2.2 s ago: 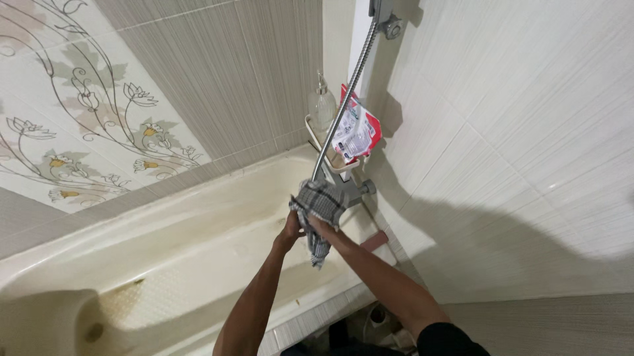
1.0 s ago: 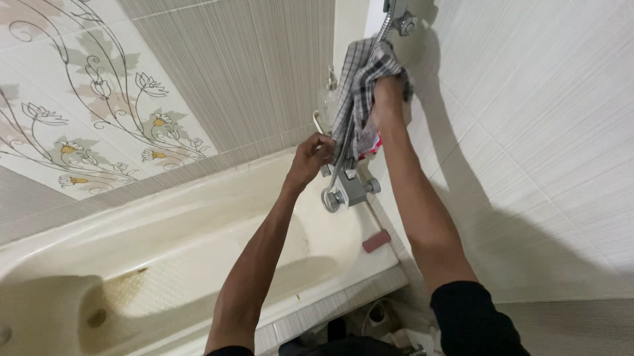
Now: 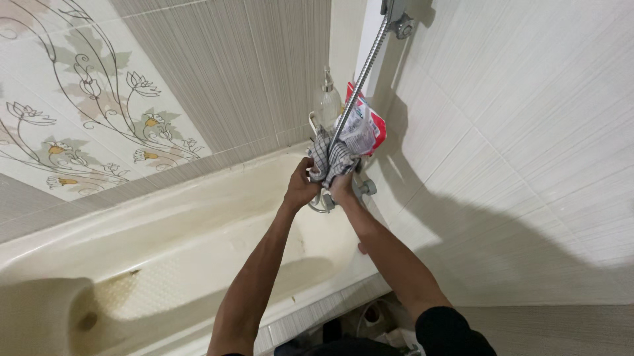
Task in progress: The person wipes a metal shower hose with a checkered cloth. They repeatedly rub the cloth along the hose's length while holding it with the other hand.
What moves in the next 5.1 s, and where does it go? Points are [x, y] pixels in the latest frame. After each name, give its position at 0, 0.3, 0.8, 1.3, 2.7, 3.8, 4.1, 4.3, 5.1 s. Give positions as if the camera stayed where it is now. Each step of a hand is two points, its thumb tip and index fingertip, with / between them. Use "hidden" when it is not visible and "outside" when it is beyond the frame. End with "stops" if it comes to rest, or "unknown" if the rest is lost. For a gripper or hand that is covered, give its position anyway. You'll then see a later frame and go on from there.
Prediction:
gray checkered cloth: [332, 158] [358, 95] [346, 134] [344, 123] [343, 106] [334, 146] [346, 95] [340, 114] [312, 175]
metal shower hose: [340, 127] [337, 130] [346, 116] [339, 128] [333, 133] [350, 103] [338, 126] [332, 143] [332, 128]
left hand: [325, 180]/[319, 160] [323, 182]/[312, 166] [323, 185]/[318, 183] [315, 184]/[316, 184] [316, 193]/[317, 200] [320, 195]/[319, 189] [318, 194]/[319, 192] [321, 195]/[322, 193] [296, 185]/[301, 173]
right hand: [362, 138]/[340, 129] [395, 64]/[363, 62] [359, 114]/[339, 114] [369, 81]/[349, 81] [380, 66]/[361, 65] [343, 122]/[338, 114] [373, 50]/[365, 46] [356, 87]/[358, 86] [318, 159]/[315, 150]

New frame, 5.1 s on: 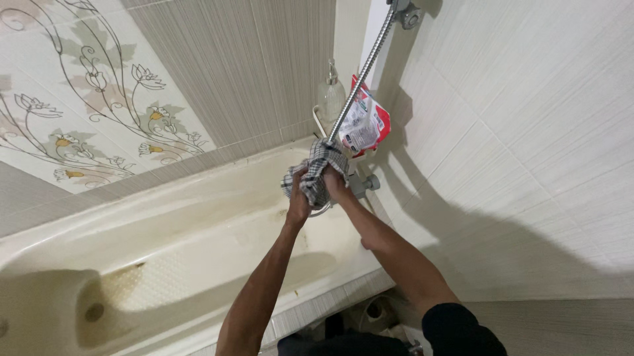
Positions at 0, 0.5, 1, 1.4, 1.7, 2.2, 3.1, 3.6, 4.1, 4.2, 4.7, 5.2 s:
gray checkered cloth: [317, 170] [352, 100] [322, 174] [352, 97] [347, 111] [326, 167] [345, 130] [352, 106] [351, 102] [350, 112] [347, 124] [352, 109]
metal shower hose: [338, 123] [334, 128] [342, 122] [342, 128] [336, 139] [349, 113] [364, 89] [375, 53] [344, 148] [344, 156] [371, 57] [343, 143]
left hand: [302, 180]/[306, 167] [295, 183]/[296, 191] [309, 188]/[314, 187] [305, 186]/[307, 192] [304, 188]/[305, 189] [308, 189]/[310, 189] [316, 186]/[318, 186] [330, 168]/[331, 153] [333, 170]/[336, 157] [334, 171]/[339, 161] [324, 164]/[332, 178] [325, 164]/[332, 178]
right hand: [323, 154]/[320, 145] [382, 46]/[372, 41] [323, 159]/[321, 151] [380, 59]/[367, 58] [369, 78]/[362, 74] [335, 136]/[338, 129] [345, 122]/[353, 104] [368, 90]/[367, 83] [363, 79]/[368, 71] [356, 93]/[363, 80] [364, 89]/[360, 82] [365, 81]/[364, 73]

